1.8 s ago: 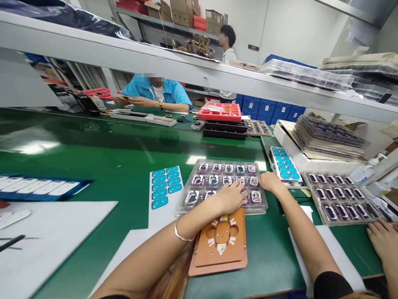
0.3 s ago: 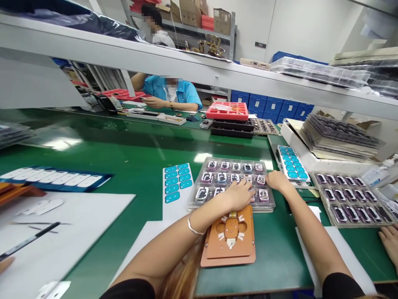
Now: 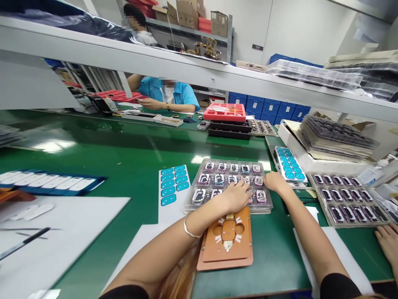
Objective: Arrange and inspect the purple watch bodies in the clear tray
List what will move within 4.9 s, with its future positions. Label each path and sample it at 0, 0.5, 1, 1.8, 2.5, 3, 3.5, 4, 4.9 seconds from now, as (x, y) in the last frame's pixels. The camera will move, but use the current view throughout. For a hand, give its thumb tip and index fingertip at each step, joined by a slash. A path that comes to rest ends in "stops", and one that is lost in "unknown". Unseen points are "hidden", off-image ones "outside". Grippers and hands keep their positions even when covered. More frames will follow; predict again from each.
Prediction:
purple watch body: hidden hidden hidden hidden hidden hidden (243, 194) (244, 196) (248, 181)
left hand: (251, 201)/(252, 196) (252, 200)/(252, 195) (252, 201)/(252, 197) (251, 200)/(251, 196) (251, 200)/(251, 196) (246, 199)/(252, 192) (245, 184)/(243, 196) (248, 188)/(244, 198) (253, 190)/(255, 183)
right hand: (261, 183)/(265, 181) (261, 182)/(266, 181) (262, 176)/(265, 182) (262, 183)/(266, 181) (262, 183)/(266, 181) (262, 181)/(267, 182) (259, 195)/(260, 190) (251, 209)/(261, 202) (260, 185)/(248, 185)

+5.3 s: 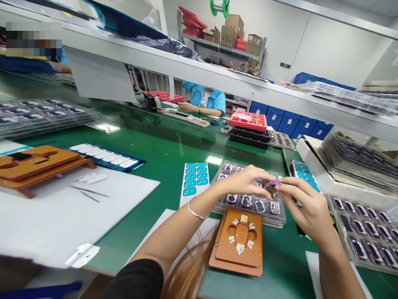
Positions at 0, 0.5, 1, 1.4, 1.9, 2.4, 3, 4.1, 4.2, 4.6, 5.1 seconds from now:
purple watch body: (272, 187) (271, 189) (270, 189) (270, 190) (270, 192) (270, 192) (271, 207) (279, 178) (280, 179) (284, 193) (280, 193)
left hand: (277, 201)/(274, 192) (272, 200)/(269, 196) (271, 200)/(269, 197) (271, 201)/(267, 198) (262, 193)/(261, 198) (260, 193)/(263, 196) (239, 192)/(241, 186) (277, 191)/(278, 186) (283, 191)/(279, 184) (280, 189)/(284, 206) (273, 187)/(289, 209)
right hand: (284, 193)/(274, 190) (283, 195)/(273, 194) (282, 195)/(271, 193) (283, 194)/(273, 193) (282, 195)/(274, 194) (283, 195)/(276, 196) (277, 203)/(272, 210) (285, 175)/(282, 172) (286, 176)/(282, 172) (294, 189)/(288, 183) (291, 201)/(294, 183)

